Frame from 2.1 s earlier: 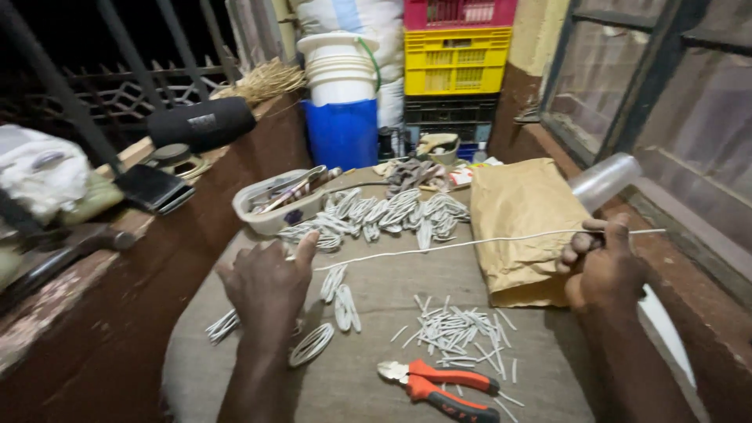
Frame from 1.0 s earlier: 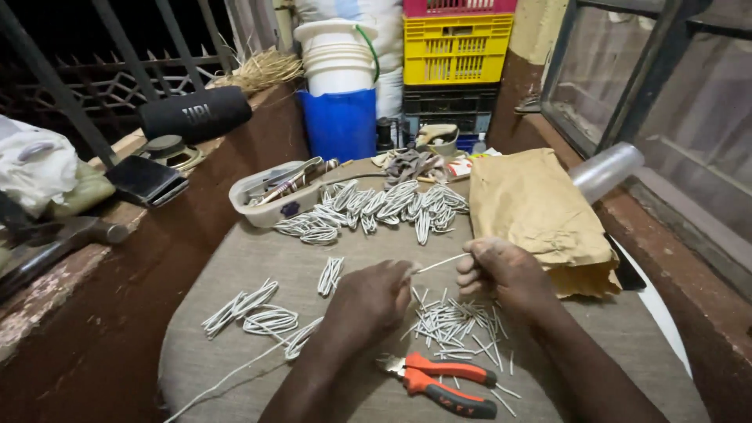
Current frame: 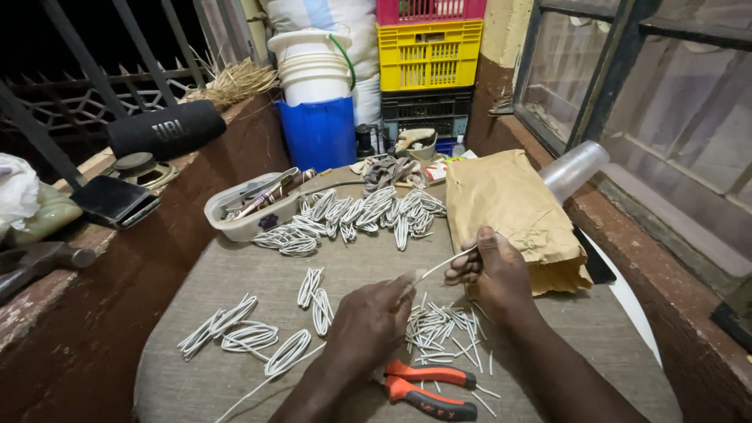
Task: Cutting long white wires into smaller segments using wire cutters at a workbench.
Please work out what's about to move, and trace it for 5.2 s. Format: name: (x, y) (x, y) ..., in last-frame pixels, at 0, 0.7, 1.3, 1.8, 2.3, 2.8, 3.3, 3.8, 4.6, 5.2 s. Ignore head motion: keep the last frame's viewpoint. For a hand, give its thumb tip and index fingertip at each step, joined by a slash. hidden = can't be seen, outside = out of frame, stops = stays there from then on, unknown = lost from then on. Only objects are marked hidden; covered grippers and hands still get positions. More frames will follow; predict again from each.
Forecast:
orange-handled wire cutters: (411, 384) (411, 384) (411, 384) (416, 360) (438, 294) (428, 283) (417, 285) (412, 286) (428, 279) (425, 276)
long white wire: (418, 280) (414, 280) (398, 278) (391, 271) (381, 267) (379, 262) (380, 260) (380, 262) (392, 266) (393, 261)
left hand: (413, 296)/(418, 276) (415, 300)/(413, 279) (392, 292)/(388, 289) (387, 285)/(383, 276) (381, 272)/(381, 288) (379, 270)/(377, 273) (381, 269)/(380, 276) (388, 270)/(383, 281) (389, 282)/(395, 262) (391, 276)/(395, 251)
right hand: (485, 229)/(464, 247) (456, 240)/(436, 262) (436, 390)/(443, 361) (445, 389)/(447, 348) (448, 312)/(441, 320) (453, 303)/(429, 302) (433, 308)/(439, 311) (422, 322)/(411, 301) (428, 307)/(426, 295) (405, 301)/(417, 297)

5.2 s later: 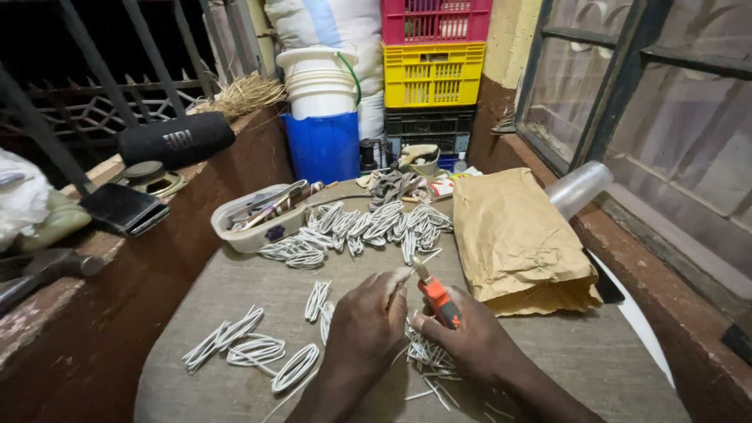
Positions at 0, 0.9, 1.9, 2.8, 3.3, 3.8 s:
orange-handled wire cutters: (435, 293) (446, 293) (448, 304) (451, 291) (452, 298) (442, 304)
left hand: (403, 293)/(407, 268) (406, 297)/(409, 282) (400, 288)/(401, 294) (414, 299)/(410, 281) (411, 294)/(411, 283) (404, 293)/(402, 298)
right hand: (415, 318)/(427, 314) (448, 317)/(453, 298) (444, 330)/(438, 307) (432, 309)/(433, 306) (430, 315)/(442, 346) (439, 333)/(435, 331)

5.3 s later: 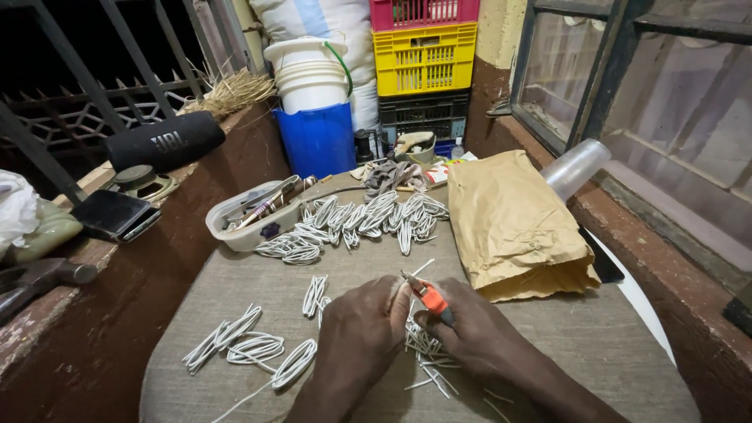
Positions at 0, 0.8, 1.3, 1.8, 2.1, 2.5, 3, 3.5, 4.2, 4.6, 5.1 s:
orange-handled wire cutters: (432, 300) (435, 299) (440, 296) (432, 314) (433, 319) (418, 312) (428, 299) (427, 301) (434, 297) (446, 283) (438, 303)
long white wire: (404, 282) (417, 274) (411, 272) (409, 280) (408, 297) (397, 276) (401, 272) (402, 279) (409, 279) (408, 271) (412, 276)
left hand: (407, 292)/(400, 303) (412, 287)/(412, 279) (403, 288)/(412, 270) (410, 290)/(412, 263) (415, 304)/(420, 291) (389, 286)/(401, 272) (396, 284)/(401, 283) (401, 288)/(399, 289) (406, 294)/(403, 294) (399, 282)/(397, 274) (402, 294)/(409, 270)
right hand: (419, 317)/(421, 299) (418, 315)/(417, 339) (418, 308)/(441, 361) (420, 345)/(410, 365) (422, 356)/(413, 380) (404, 334)/(419, 361) (420, 320)/(432, 340) (419, 326)/(421, 324) (415, 314)/(406, 309) (426, 297)/(449, 315) (422, 316)/(432, 340)

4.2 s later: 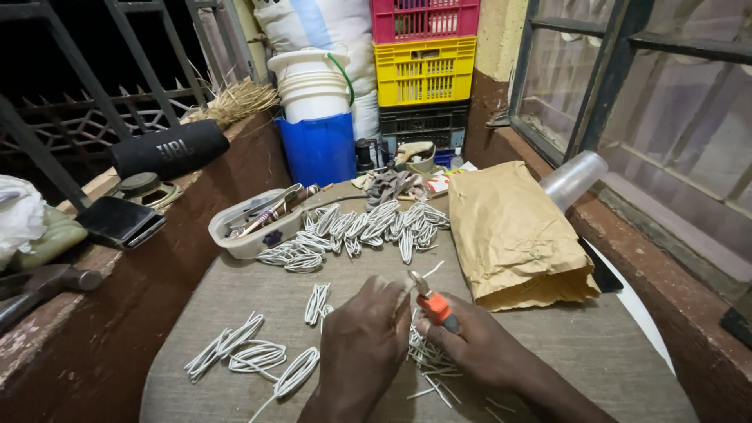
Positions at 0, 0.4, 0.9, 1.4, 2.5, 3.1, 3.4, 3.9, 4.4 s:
orange-handled wire cutters: (435, 305) (447, 291) (439, 312) (435, 314) (450, 304) (440, 309) (439, 313) (435, 313) (442, 289)
long white wire: (410, 288) (409, 280) (414, 285) (409, 288) (426, 283) (410, 286) (414, 288) (414, 292) (404, 271)
left hand: (407, 302)/(404, 302) (400, 290)/(398, 282) (404, 302)/(410, 278) (408, 295)/(401, 298) (413, 301)/(421, 279) (407, 294)/(405, 297) (411, 298)/(406, 299) (413, 301)/(409, 301) (394, 294)/(395, 271)
right hand: (416, 322)/(407, 317) (427, 305)/(449, 324) (423, 325)/(433, 348) (425, 337)/(421, 331) (432, 314)/(434, 345) (418, 324)/(427, 333) (427, 332)/(425, 325) (420, 325)/(429, 329) (431, 326)/(428, 312)

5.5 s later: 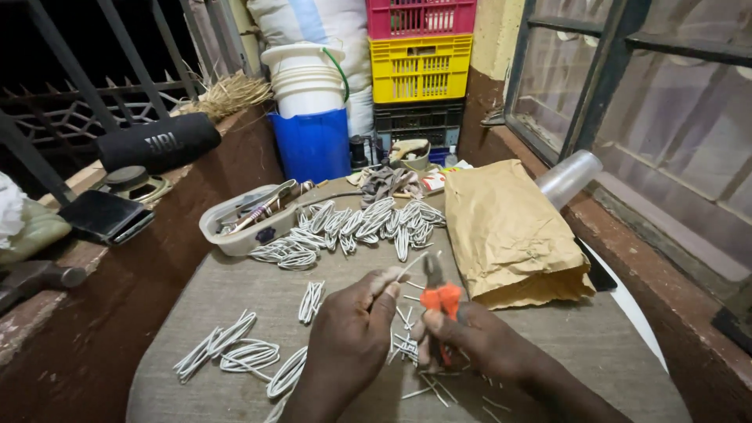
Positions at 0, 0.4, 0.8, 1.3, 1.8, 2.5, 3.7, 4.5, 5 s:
long white wire: (399, 276) (400, 284) (411, 293) (415, 282) (415, 285) (410, 283) (395, 277) (393, 276) (394, 282)
left hand: (397, 289)/(411, 276) (397, 293)/(399, 307) (409, 307)/(401, 314) (404, 304)/(409, 283) (404, 295)/(398, 298) (404, 301)/(407, 287) (388, 290)/(387, 281) (390, 293)/(389, 279) (396, 294)/(387, 292)
right hand: (430, 316)/(422, 343) (422, 336)/(408, 309) (419, 330)/(408, 318) (427, 311)/(426, 304) (425, 304)/(433, 341) (430, 316)/(422, 301) (419, 312)/(430, 319) (434, 318)/(435, 316) (419, 336)/(405, 304)

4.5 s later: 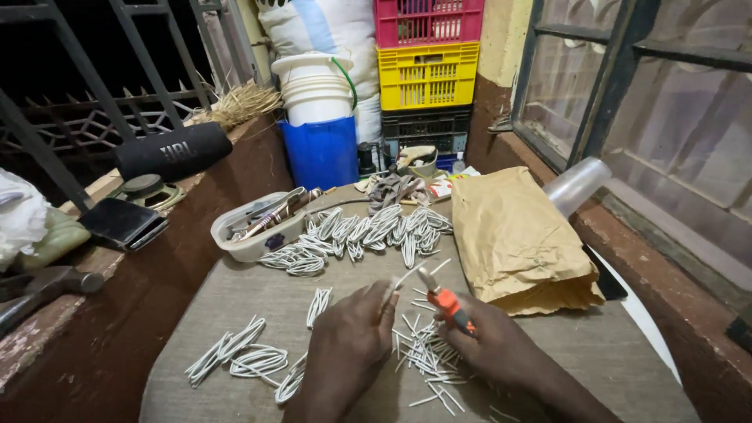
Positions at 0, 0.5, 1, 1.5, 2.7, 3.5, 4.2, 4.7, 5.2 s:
orange-handled wire cutters: (445, 302) (432, 311) (431, 312) (431, 308) (449, 299) (439, 313) (447, 303) (449, 317) (455, 306)
long white wire: (397, 283) (399, 289) (403, 293) (403, 292) (404, 288) (401, 285) (412, 290) (413, 295) (405, 286)
left hand: (395, 301)/(393, 286) (400, 301)/(392, 299) (401, 307)/(392, 313) (402, 306)/(393, 307) (404, 299)/(388, 308) (398, 302)/(395, 281) (419, 314)/(403, 287) (420, 304)/(425, 313) (403, 303)/(416, 279)
right hand: (438, 326)/(439, 324) (423, 344)/(409, 311) (421, 340)/(408, 312) (419, 334)/(425, 328) (429, 315)/(449, 333) (431, 337)/(421, 311) (426, 318)/(428, 311) (435, 334)/(432, 356) (445, 328)/(460, 337)

